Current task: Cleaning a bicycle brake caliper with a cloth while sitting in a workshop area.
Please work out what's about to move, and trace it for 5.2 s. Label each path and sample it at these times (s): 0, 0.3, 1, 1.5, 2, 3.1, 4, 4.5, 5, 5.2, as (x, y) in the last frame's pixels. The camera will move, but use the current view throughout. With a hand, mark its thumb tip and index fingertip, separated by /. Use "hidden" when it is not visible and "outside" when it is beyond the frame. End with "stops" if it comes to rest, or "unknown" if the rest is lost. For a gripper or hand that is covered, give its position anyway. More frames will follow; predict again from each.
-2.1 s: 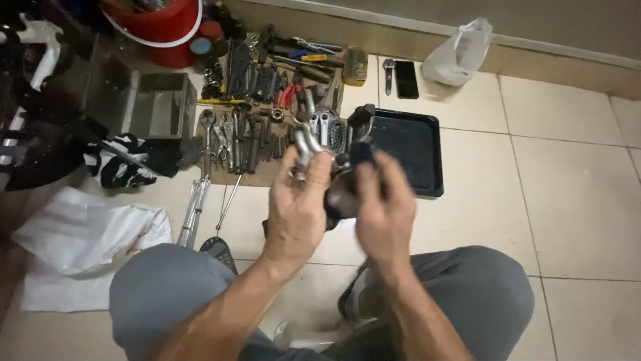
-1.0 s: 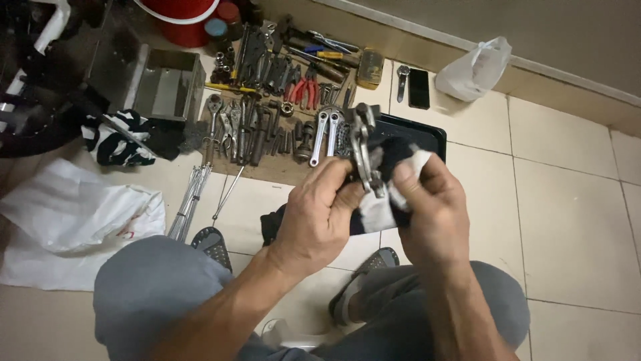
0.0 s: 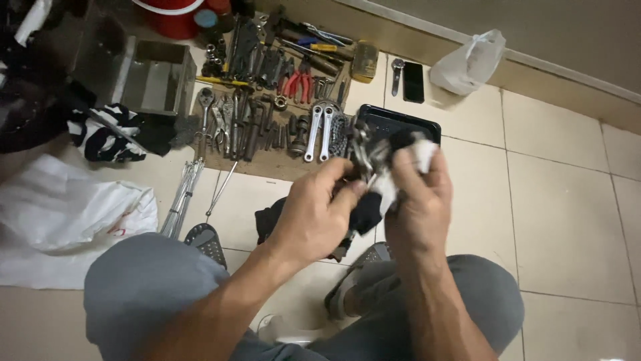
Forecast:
silver bicycle brake caliper: (365, 160) (322, 133) (333, 141) (316, 133) (336, 186) (362, 171) (354, 184) (364, 192) (349, 160) (355, 167)
black and white striped cloth: (401, 165) (404, 177) (392, 182) (414, 176) (366, 181) (406, 173) (396, 171) (397, 169) (424, 162) (407, 175)
left hand: (362, 185)/(362, 181) (324, 138)/(332, 152) (354, 160)/(347, 164) (327, 162)/(324, 164) (346, 193)/(357, 170) (369, 191)/(368, 195) (366, 217)/(373, 202) (358, 214)/(369, 201) (351, 179)/(359, 147) (361, 192)/(374, 148)
right hand: (399, 154)/(407, 137) (455, 158)/(451, 132) (382, 178)/(416, 166) (458, 152)/(477, 132) (360, 201)/(371, 176) (388, 177)/(402, 173) (394, 190)/(397, 159) (397, 181)/(401, 157) (455, 145)/(443, 126) (384, 179)/(412, 167)

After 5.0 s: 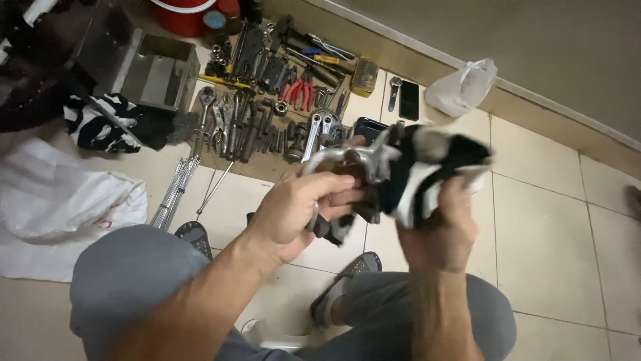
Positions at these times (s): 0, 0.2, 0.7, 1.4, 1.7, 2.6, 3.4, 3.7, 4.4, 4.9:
silver bicycle brake caliper: (356, 165) (359, 172) (369, 173) (377, 205) (371, 192) (383, 197) (364, 179) (355, 195) (366, 205) (363, 199)
black and white striped cloth: (426, 172) (408, 184) (423, 186) (427, 163) (434, 180) (415, 206) (451, 186) (401, 182) (391, 188) (390, 189)
left hand: (357, 183)/(365, 154) (365, 196)/(378, 157) (362, 187)/(374, 155) (381, 224)/(385, 171) (380, 214)/(372, 163) (372, 203)/(401, 192) (358, 195)/(379, 189) (359, 214)/(364, 213) (356, 229)/(363, 201) (343, 220)/(357, 186)
right hand: (455, 159)/(445, 140) (386, 187)/(413, 176) (420, 188)/(446, 170) (418, 158)/(413, 153) (457, 159)/(447, 143) (426, 189)/(425, 166) (481, 196)/(468, 180) (385, 195)/(389, 171) (387, 177)/(392, 169) (381, 182)/(395, 177)

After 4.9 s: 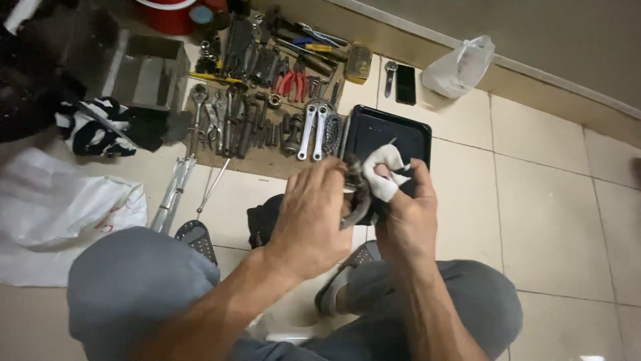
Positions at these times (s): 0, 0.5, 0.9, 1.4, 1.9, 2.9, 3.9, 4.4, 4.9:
silver bicycle brake caliper: (357, 187) (356, 180) (354, 165) (332, 157) (339, 159) (333, 138) (356, 153) (341, 140) (335, 142)
black and white striped cloth: (385, 175) (388, 178) (401, 193) (409, 202) (361, 176) (380, 205) (375, 199) (386, 206) (401, 173)
left hand: (337, 209)/(351, 174) (333, 202)/(348, 164) (346, 192)/(350, 153) (300, 129)/(344, 132) (335, 132)/(369, 127) (341, 151)/(342, 120) (359, 163)/(364, 133) (336, 148)/(341, 172) (318, 135)/(310, 132)
right hand: (375, 169)/(389, 162) (385, 174)/(387, 171) (426, 161)/(395, 163) (431, 167)/(397, 170) (346, 173)/(358, 159) (402, 157)/(398, 156) (365, 194)/(375, 179) (396, 176)/(379, 175) (418, 150)/(441, 130)

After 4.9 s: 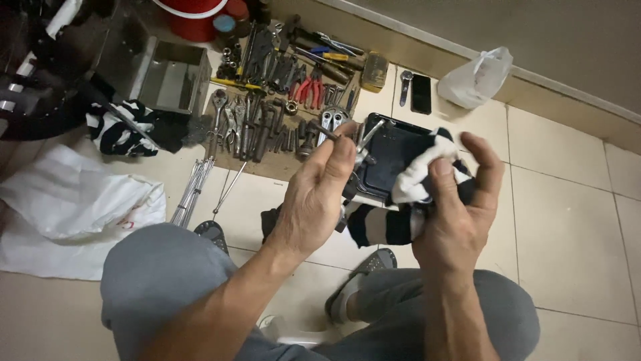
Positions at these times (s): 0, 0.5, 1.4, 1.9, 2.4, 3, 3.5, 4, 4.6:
silver bicycle brake caliper: (356, 150) (371, 162) (345, 151) (371, 161) (366, 160) (376, 175) (373, 173) (357, 163) (361, 157)
black and white striped cloth: (421, 183) (396, 199) (420, 196) (397, 200) (412, 192) (400, 194) (396, 210) (405, 201) (400, 207)
left hand: (343, 144)/(330, 140) (386, 200)/(365, 132) (330, 132)/(358, 140) (354, 154)/(386, 160) (367, 157)/(366, 195) (396, 194)/(397, 185) (389, 179)/(388, 201) (334, 131)/(373, 169) (357, 151)/(373, 188)
right hand: (438, 161)/(462, 141) (389, 189)/(402, 188) (439, 175)/(442, 164) (391, 189)/(393, 169) (415, 179)/(418, 163) (386, 185)/(392, 177) (384, 190)/(399, 201) (415, 199)/(412, 171) (413, 180)/(414, 173)

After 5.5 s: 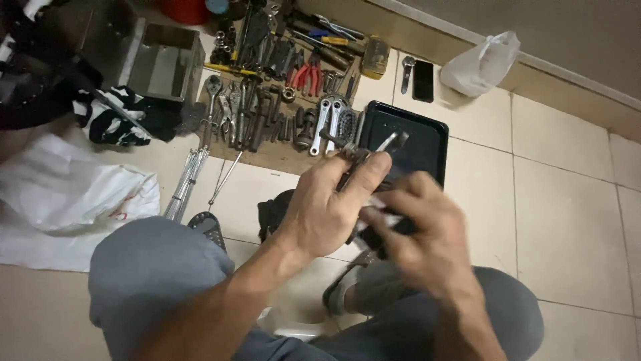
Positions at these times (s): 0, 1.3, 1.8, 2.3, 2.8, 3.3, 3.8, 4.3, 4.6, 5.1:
silver bicycle brake caliper: (361, 158) (349, 167) (325, 162) (334, 168) (345, 162) (375, 192) (369, 193) (378, 210) (377, 221) (378, 227)
black and white striped cloth: (383, 223) (377, 232) (414, 212) (382, 202) (369, 217) (413, 233) (406, 228) (405, 233) (406, 214) (397, 192)
left hand: (379, 160)/(374, 188) (354, 150)/(373, 165) (353, 147)/(340, 146) (373, 168)/(342, 139) (380, 176)/(349, 135) (399, 238)/(377, 145) (398, 239)/(371, 137) (397, 268)/(379, 162) (389, 276)/(381, 166) (380, 264)/(370, 172)
right hand: (365, 216)/(371, 204) (344, 215)/(371, 193) (433, 208)/(433, 160) (395, 174)/(396, 174) (380, 190)/(380, 195) (418, 197)/(408, 185) (417, 195)/(412, 185) (396, 238)/(393, 200) (401, 179)/(408, 181) (397, 168)/(399, 167)

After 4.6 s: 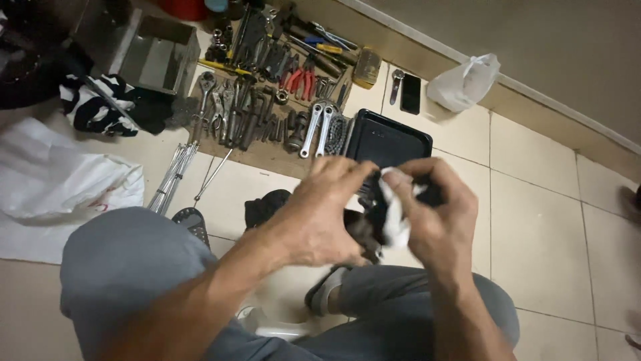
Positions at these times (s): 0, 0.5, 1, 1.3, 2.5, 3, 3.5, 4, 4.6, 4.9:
silver bicycle brake caliper: (365, 216) (366, 221) (366, 214) (357, 209) (358, 205) (357, 207) (358, 204) (368, 216) (386, 190) (398, 199)
black and white striped cloth: (393, 209) (384, 188) (382, 184) (377, 181) (379, 218) (374, 219) (377, 219) (397, 207) (413, 214) (427, 220)
left hand: (374, 268)/(370, 164) (366, 255)/(360, 169) (363, 245)/(353, 165) (362, 239)/(350, 165) (351, 250)/(346, 174) (351, 247)/(344, 171) (349, 244)/(349, 164) (350, 250)/(374, 158) (379, 254)/(359, 196) (374, 208)/(389, 188)
right hand: (390, 176)/(396, 177) (386, 165)/(387, 165) (384, 176)/(389, 171) (368, 186)/(379, 171) (361, 219)/(361, 219) (351, 220)/(352, 224) (352, 216)/(357, 219) (383, 185)/(374, 184) (407, 195)/(403, 174) (416, 216)/(421, 187)

